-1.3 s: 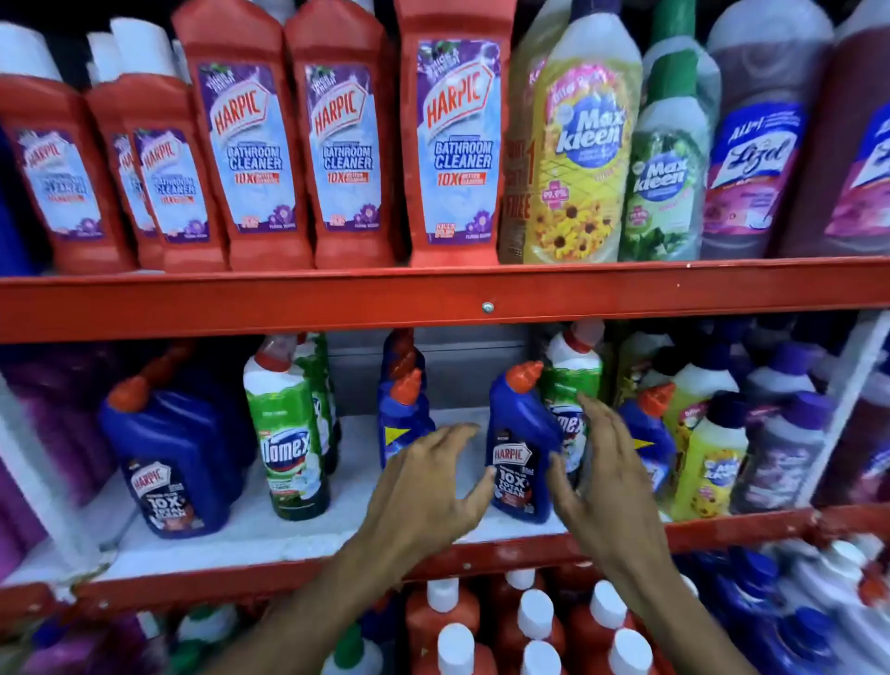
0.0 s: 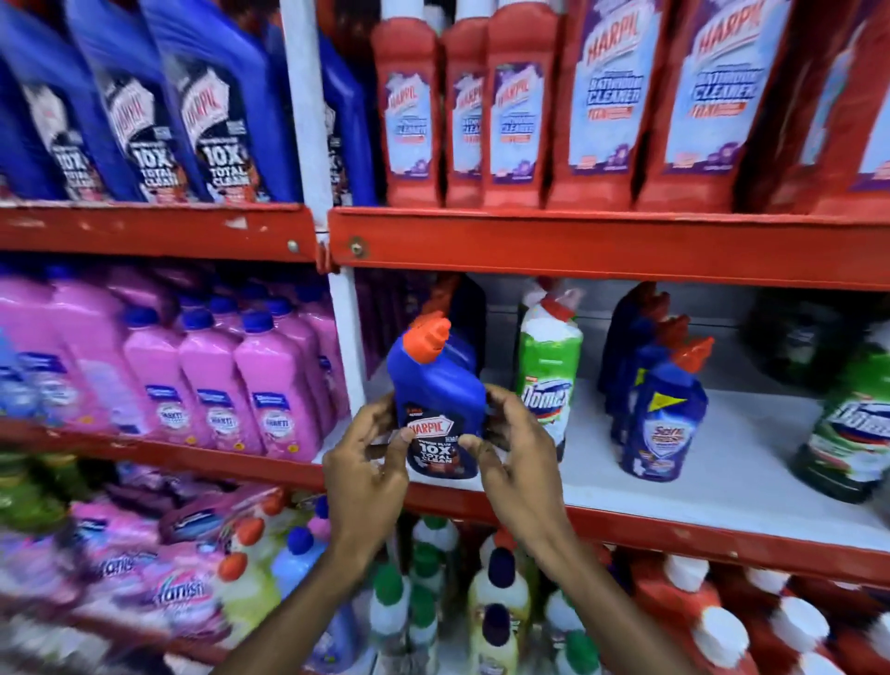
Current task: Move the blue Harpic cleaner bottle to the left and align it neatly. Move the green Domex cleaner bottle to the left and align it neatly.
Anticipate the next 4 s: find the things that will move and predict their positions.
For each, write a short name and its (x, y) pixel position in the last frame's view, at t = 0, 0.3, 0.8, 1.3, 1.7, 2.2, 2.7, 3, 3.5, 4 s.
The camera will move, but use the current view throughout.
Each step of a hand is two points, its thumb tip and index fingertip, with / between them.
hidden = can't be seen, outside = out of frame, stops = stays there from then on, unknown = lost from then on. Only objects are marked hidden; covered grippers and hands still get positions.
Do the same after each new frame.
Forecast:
green Domex cleaner bottle: (854, 420) (854, 420) (854, 420) (854, 420) (854, 420) (845, 413) (691, 421) (565, 401) (544, 400) (538, 406)
left hand: (406, 426)/(402, 392) (395, 435)/(393, 405) (495, 461)/(472, 398) (774, 530)/(791, 444) (823, 446)/(792, 383) (815, 456)/(811, 413) (689, 474)/(672, 422) (566, 440)/(553, 382) (555, 446)/(518, 382) (758, 491)/(753, 406)
right hand: (460, 432)/(478, 386) (443, 437)/(463, 403) (584, 473)/(586, 403) (872, 525)/outside (889, 492)/outside (880, 481)/outside (760, 468)/(768, 419) (598, 427)/(605, 389) (573, 441)/(580, 398) (842, 491)/outside

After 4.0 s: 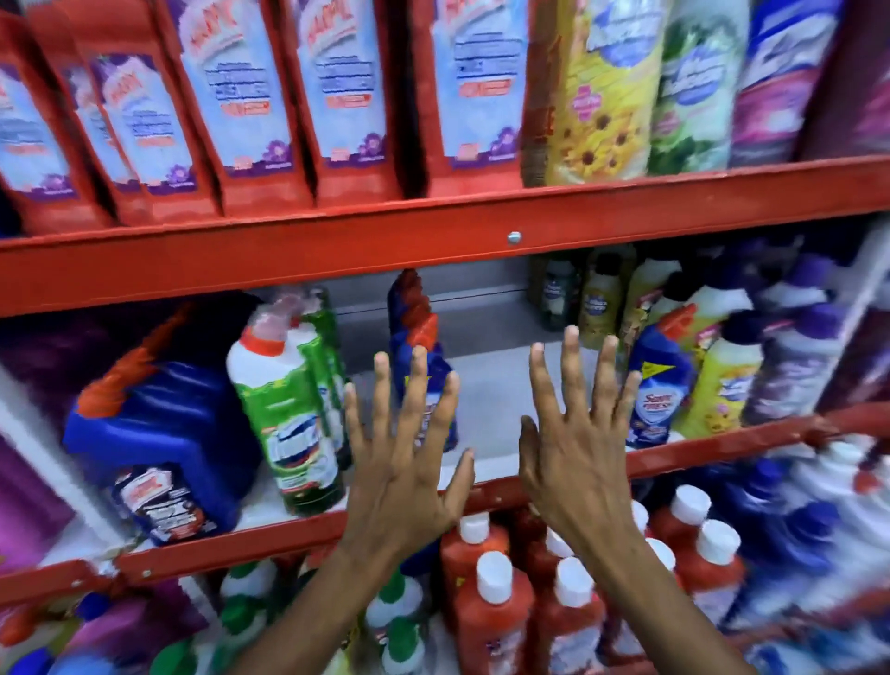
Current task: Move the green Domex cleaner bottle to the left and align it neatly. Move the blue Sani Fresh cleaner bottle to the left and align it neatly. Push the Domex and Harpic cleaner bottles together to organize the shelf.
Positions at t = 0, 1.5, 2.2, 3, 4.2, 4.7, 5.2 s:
blue Harpic cleaner bottle: (150, 470) (150, 470) (150, 470) (150, 470) (150, 470) (140, 473) (131, 474)
green Domex cleaner bottle: (285, 420) (285, 420) (285, 420) (285, 420) (273, 425) (264, 429) (264, 429)
blue Sani Fresh cleaner bottle: (656, 383) (420, 424) stops
left hand: (468, 448)/(445, 374) (406, 457)/(395, 430) (409, 414)/(412, 402) (264, 486)/(244, 452) (247, 483)/(242, 428) (94, 493)/(99, 459) (97, 504)/(76, 462)
right hand: (531, 426)/(545, 349) (448, 452)/(436, 417) (453, 407)/(427, 400) (363, 443)/(342, 427) (327, 444)/(328, 425) (176, 481)/(212, 441) (169, 483)/(197, 438)

